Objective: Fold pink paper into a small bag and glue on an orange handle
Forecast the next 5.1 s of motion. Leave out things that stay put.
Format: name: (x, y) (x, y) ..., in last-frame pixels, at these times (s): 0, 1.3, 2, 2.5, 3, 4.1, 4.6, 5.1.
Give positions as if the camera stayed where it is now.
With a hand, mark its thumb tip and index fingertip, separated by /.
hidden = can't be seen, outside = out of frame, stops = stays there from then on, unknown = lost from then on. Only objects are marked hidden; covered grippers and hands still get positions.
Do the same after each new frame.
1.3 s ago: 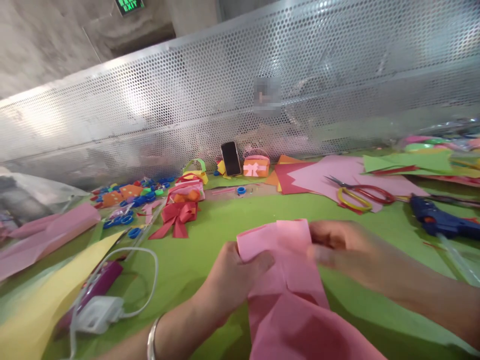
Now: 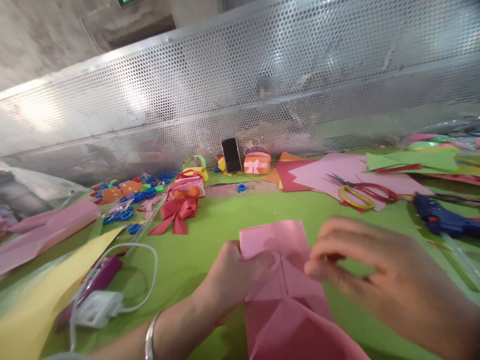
creased pink paper sheet: (288, 301) (285, 303) (289, 305) (289, 304) (299, 319) (296, 315) (297, 319) (303, 316)
left hand: (275, 257)/(276, 263) (278, 257)/(278, 264) (299, 273)/(291, 265) (296, 274)/(292, 263) unknown
right hand: (301, 260)/(311, 268) (315, 301)/(316, 329) (297, 255)/(323, 278) (290, 227)/(307, 253) (285, 227)/(305, 253) (327, 302)/(322, 322) (315, 303)/(319, 321) (284, 233)/(309, 252)

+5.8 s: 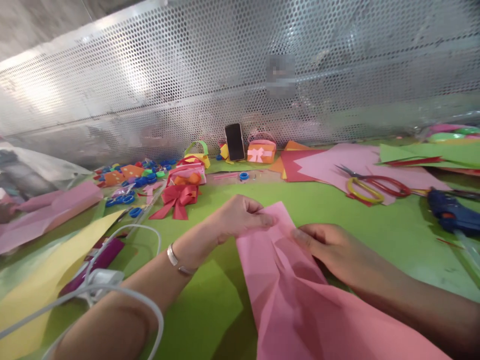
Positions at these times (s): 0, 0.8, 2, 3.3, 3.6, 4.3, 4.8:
creased pink paper sheet: (291, 290) (281, 305) (288, 311) (277, 304) (275, 298) (275, 303) (273, 300)
left hand: (287, 222)/(263, 229) (278, 227)/(269, 235) (278, 277)/(271, 265) (287, 243)/(273, 244) (253, 200)/(245, 209) (256, 251)/(232, 236) (251, 246)/(228, 234)
right hand: (287, 231)/(319, 251) (284, 272)/(322, 283) (293, 285)/(305, 290) (295, 277)/(303, 285) (295, 276)/(303, 284) (289, 274)/(257, 251) (296, 278)/(256, 270)

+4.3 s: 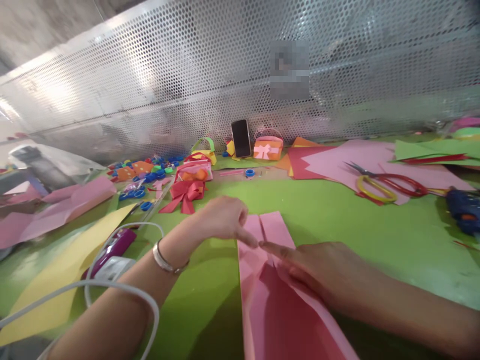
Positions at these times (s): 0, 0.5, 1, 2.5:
creased pink paper sheet: (277, 295) (276, 292) (275, 295) (316, 258)
left hand: (260, 245)/(237, 230) (256, 240)/(234, 228) (263, 220)/(248, 211) (294, 221)/(288, 220)
right hand: (292, 269)/(262, 245) (300, 273)/(260, 264) (298, 272)/(261, 262) (309, 207)/(296, 217)

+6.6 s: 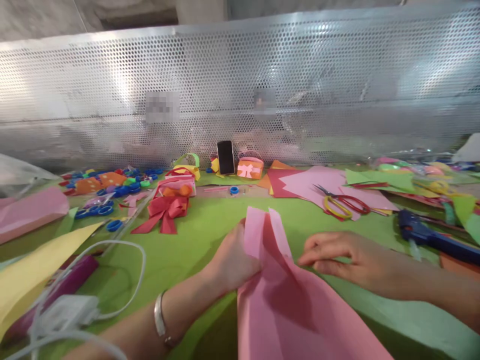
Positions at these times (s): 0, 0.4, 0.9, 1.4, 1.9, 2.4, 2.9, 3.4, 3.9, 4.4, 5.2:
creased pink paper sheet: (282, 295) (284, 302) (282, 300) (282, 301) (282, 302) (283, 304) (277, 290) (279, 278) (285, 272) (281, 279) (285, 295)
left hand: (265, 267)/(269, 234) (262, 282)/(263, 230) (269, 291)/(277, 289) (269, 294)/(278, 284) (262, 296)/(282, 285) (266, 280)/(284, 272) (257, 263)/(251, 237) (257, 234)/(259, 223) (273, 240)/(269, 253) (260, 248)/(256, 255) (255, 255)/(252, 259)
right hand: (305, 264)/(296, 274) (293, 275)/(285, 284) (290, 254)/(288, 261) (301, 277)/(295, 281) (312, 251)/(286, 247) (301, 239)/(286, 227) (293, 256)/(279, 227) (287, 241)/(283, 229) (292, 246)/(290, 250) (294, 245)/(292, 250) (295, 250)/(293, 258)

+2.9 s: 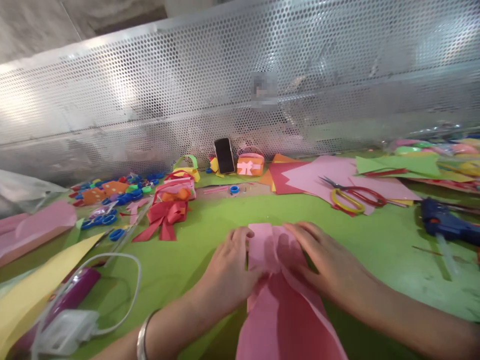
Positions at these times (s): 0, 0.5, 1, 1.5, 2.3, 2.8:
creased pink paper sheet: (281, 297) (282, 286) (287, 280) (285, 286) (290, 304) (297, 294)
left hand: (258, 269)/(252, 240) (255, 240)/(258, 226) (273, 245)/(269, 259) (261, 253)/(257, 261) (257, 260)/(252, 265) (262, 246)/(251, 262)
right hand: (298, 259)/(282, 227) (290, 244)/(286, 230) (294, 250)/(294, 253) (299, 247)/(297, 252) (299, 253)/(298, 262) (296, 257)/(300, 240)

